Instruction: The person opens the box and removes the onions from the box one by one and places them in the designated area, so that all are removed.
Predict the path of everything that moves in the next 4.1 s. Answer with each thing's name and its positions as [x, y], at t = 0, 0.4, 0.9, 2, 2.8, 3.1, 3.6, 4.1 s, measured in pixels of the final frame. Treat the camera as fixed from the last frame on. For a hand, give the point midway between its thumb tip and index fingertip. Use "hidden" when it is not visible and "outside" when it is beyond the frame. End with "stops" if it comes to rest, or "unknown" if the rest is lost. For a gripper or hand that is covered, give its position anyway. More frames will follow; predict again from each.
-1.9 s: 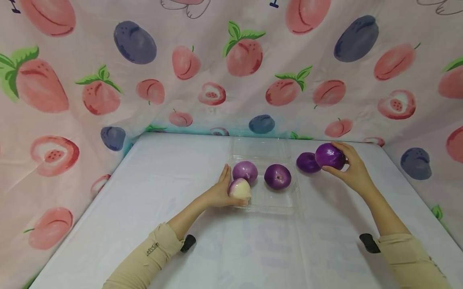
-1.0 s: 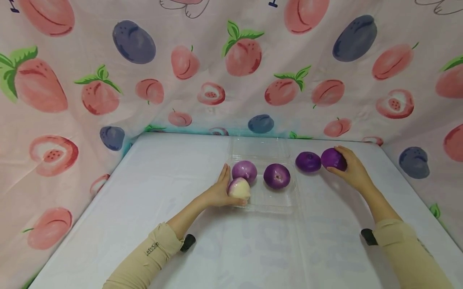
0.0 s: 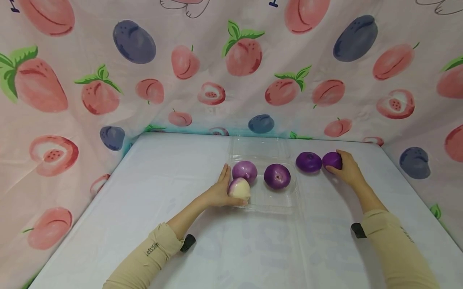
right hand: [333, 158] [332, 159] [332, 158] [338, 160] [334, 158] [331, 157] [315, 156] [295, 159]

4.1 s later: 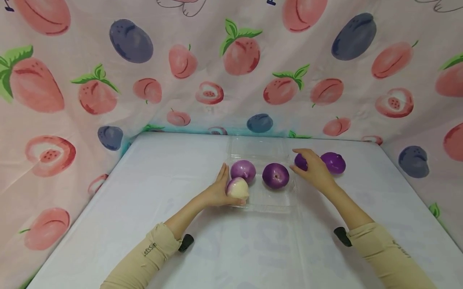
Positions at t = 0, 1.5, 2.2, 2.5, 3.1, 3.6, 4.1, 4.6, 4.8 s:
dark purple and cream onion: [276, 175] [275, 176] [275, 175] [274, 174] [275, 171] [279, 168] [284, 167] [289, 165] [294, 163]
right hand: [294, 159] [269, 177] [270, 177] [270, 173] [273, 171] [280, 166] [284, 164] [292, 159] [297, 158]

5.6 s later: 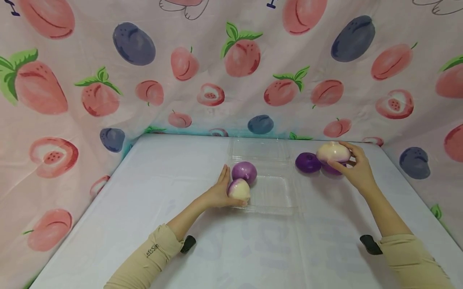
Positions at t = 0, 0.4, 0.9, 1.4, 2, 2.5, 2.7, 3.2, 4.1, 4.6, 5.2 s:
dark purple and cream onion: [333, 154] [350, 157] [361, 164] [360, 163] [361, 165] stops
right hand: [335, 151] [352, 155] [366, 164] [366, 163] [365, 163] [363, 165] [363, 164] [361, 162] [351, 155] [329, 152] [288, 160]

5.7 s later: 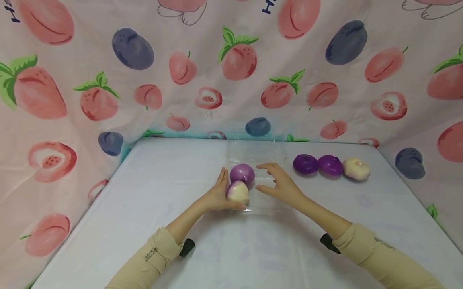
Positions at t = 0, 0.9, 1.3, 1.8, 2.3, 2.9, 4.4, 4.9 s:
cream onion with lilac patch: [237, 193] [237, 192] [238, 193] [239, 195] [241, 194] [247, 189] [279, 171] [287, 169]
right hand: [258, 177] [239, 188] [237, 187] [240, 189] [244, 187] [251, 182] [283, 164] [291, 161]

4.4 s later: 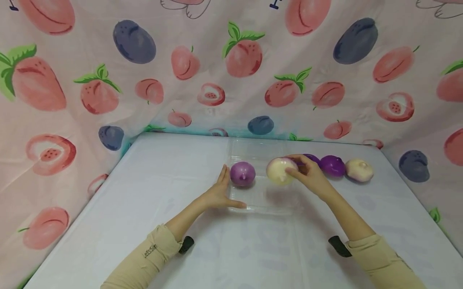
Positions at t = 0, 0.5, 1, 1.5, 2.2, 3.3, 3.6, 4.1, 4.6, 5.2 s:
cream onion with lilac patch: [281, 171] [290, 169] [300, 170] [312, 177] [318, 181] [315, 188] stops
right hand: [286, 164] [295, 161] [306, 162] [317, 166] [319, 169] [322, 180] [321, 180] [321, 179] [322, 178] [321, 175]

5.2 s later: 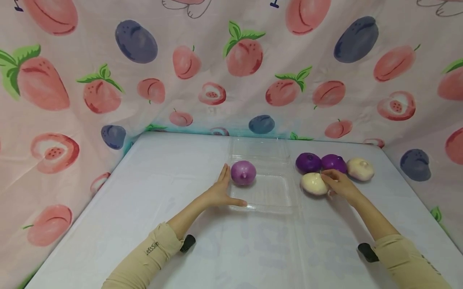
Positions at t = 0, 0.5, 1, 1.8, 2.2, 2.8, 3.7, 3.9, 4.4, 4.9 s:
right hand: [322, 174] [320, 168] [308, 166] [278, 165] [266, 162] [252, 171] [243, 173] [243, 174] [244, 174] [250, 174]

